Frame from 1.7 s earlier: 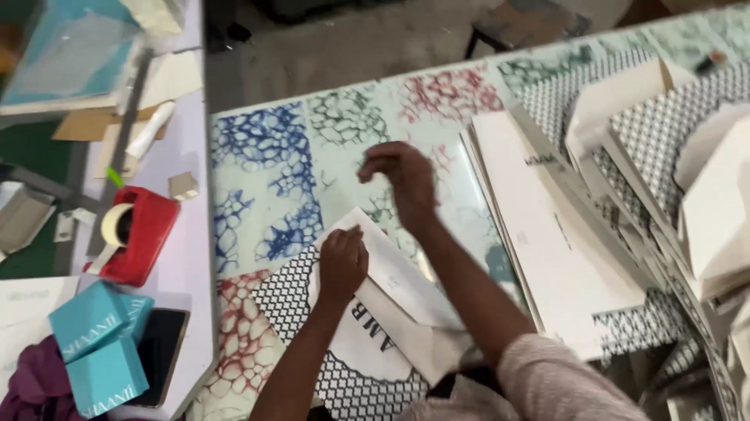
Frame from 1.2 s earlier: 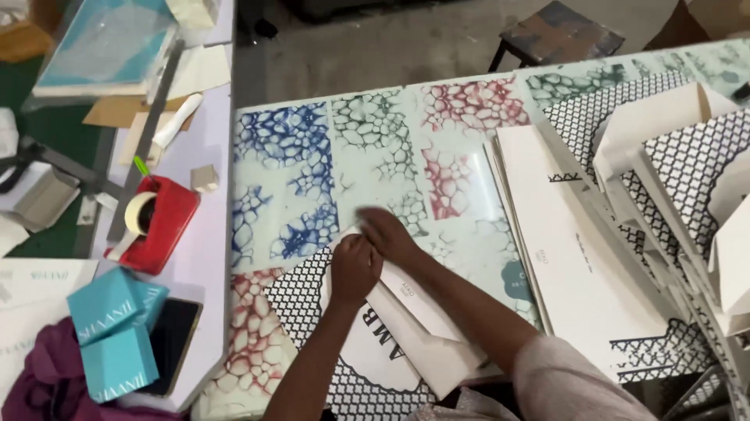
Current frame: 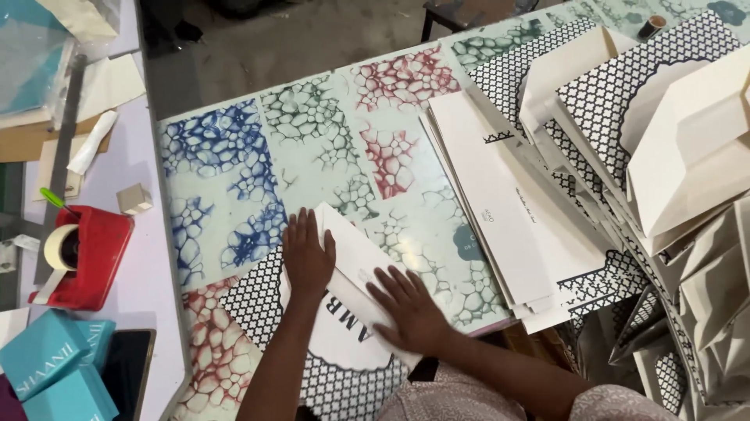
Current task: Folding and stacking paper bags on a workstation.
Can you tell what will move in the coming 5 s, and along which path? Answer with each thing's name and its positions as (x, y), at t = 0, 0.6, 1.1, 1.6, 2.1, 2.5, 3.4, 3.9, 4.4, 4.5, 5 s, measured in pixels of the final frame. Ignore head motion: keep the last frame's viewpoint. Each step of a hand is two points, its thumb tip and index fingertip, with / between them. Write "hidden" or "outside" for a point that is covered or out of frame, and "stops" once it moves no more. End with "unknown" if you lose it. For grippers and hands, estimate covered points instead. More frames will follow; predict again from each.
white AMBER paper bag with black lattice and folded base: (334, 318) (328, 321) (338, 309) (454, 245) outside (657, 177) stops
white AMBER paper bag with black lattice arch: (524, 208) (524, 208) (524, 208) (524, 208) (524, 208) (524, 208) (549, 198) (552, 173) (415, 272) (409, 285) (398, 286)
left hand: (328, 232)/(310, 211) (327, 229)/(301, 213) (347, 226)/(319, 199) (280, 251)/(291, 246) (359, 280)/(355, 275) (357, 282)/(353, 278) (353, 286)/(349, 281) (350, 287)/(346, 282) (357, 276)/(346, 260) (342, 243)/(323, 220) (303, 215)/(296, 211)
right hand: (375, 320)/(371, 280) (374, 319)/(370, 284) (374, 318)/(366, 287) (511, 240)/(510, 219) (742, 185)/outside (491, 269)/(524, 239) (537, 291)/(550, 263) (616, 247)/(607, 235) (519, 327)/(499, 321) (525, 312)/(505, 302) (537, 291)/(529, 275)

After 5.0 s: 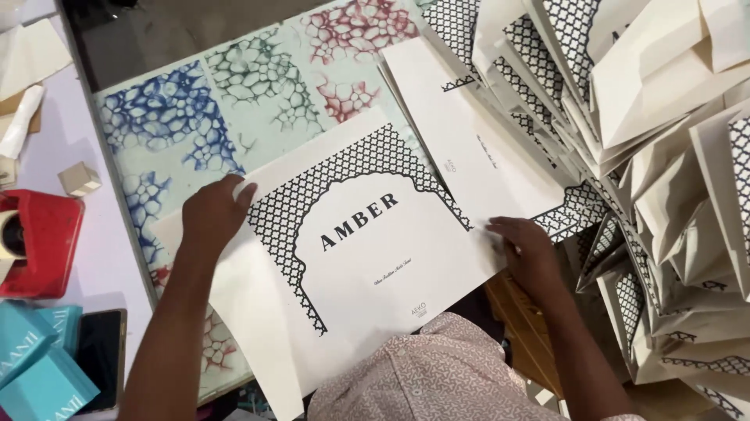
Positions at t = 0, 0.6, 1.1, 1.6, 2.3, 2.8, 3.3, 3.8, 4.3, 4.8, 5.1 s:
white AMBER paper bag with black lattice arch: (357, 251) (282, 296) (260, 301) (165, 314) (225, 262) (241, 279) (297, 215) (332, 187) (204, 202) (160, 266) (116, 289)
left hand: (250, 187)/(242, 183) (172, 272)/(171, 292) (255, 371)/(194, 287) outside/(180, 397) (350, 355)/(336, 341) (337, 352)/(317, 325) (325, 351)/(308, 335) (350, 344)/(325, 348) (367, 331)/(326, 356) (399, 365)/(348, 342) (421, 374)/(370, 352)
right hand: (492, 242)/(484, 227) (290, 274)/(263, 202) (316, 288)/(326, 240) outside/(298, 346) outside/(355, 381) (401, 401)/(420, 333) (459, 242)/(496, 250) (404, 313)/(402, 294) (334, 337)/(337, 249) (337, 347)/(369, 249) (354, 355)/(340, 289)

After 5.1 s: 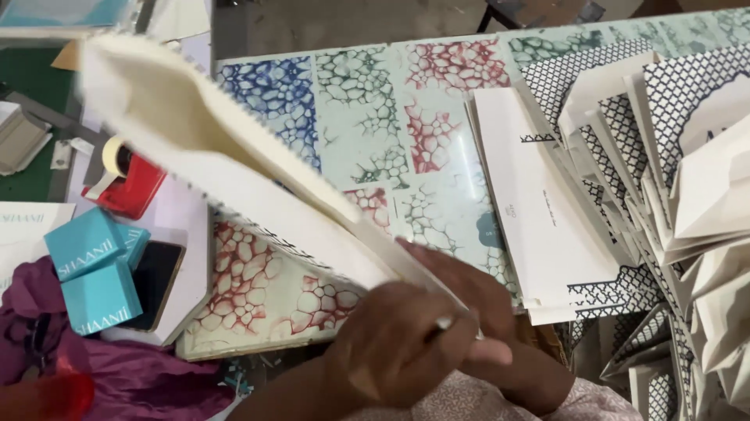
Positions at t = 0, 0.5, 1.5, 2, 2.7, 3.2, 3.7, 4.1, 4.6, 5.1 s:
white AMBER paper bag with black lattice arch: (264, 187) (381, 266) (330, 199) (361, 208) (355, 209) (356, 210) (365, 198) (360, 196) (351, 213) (368, 208)
left hand: (493, 337)/(449, 307) (166, 347)/(166, 320) (268, 315)/(249, 297) (269, 322)/(263, 272) (307, 270)/(268, 240) (302, 266)/(255, 249) (301, 159)/(261, 135) (301, 197)/(274, 171) (272, 256)/(248, 237) (264, 263)/(260, 250)
right hand: (425, 311)/(425, 252) (596, 282)/(586, 260) (473, 247)/(458, 228) (472, 274)/(468, 233) (405, 185)/(428, 151) (415, 228)/(432, 193) (415, 233)/(433, 198) (433, 224)/(442, 206) (440, 238)/(447, 218) (468, 210)/(455, 206)

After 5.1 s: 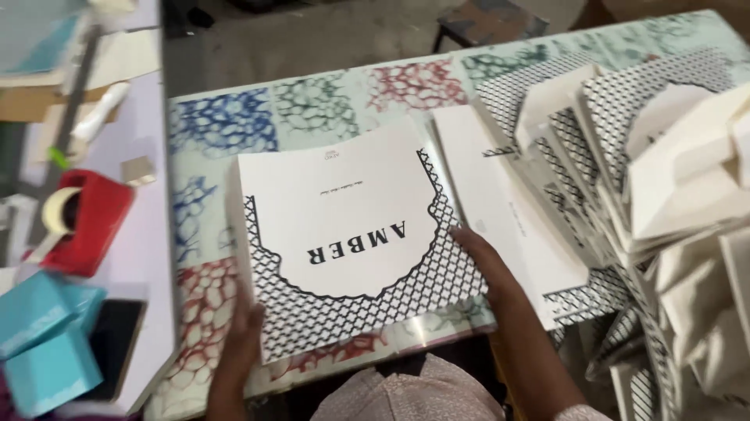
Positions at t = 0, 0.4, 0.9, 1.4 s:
white AMBER paper bag with black lattice arch: (352, 236) (336, 246) (326, 246) (340, 249)
left hand: (248, 303)/(243, 288) (254, 314)/(257, 301) (300, 299)/(291, 266) (300, 206)/(268, 184)
right hand: (452, 232)/(439, 227) (433, 246)/(436, 244) (392, 267)/(397, 235) (380, 266)/(382, 230)

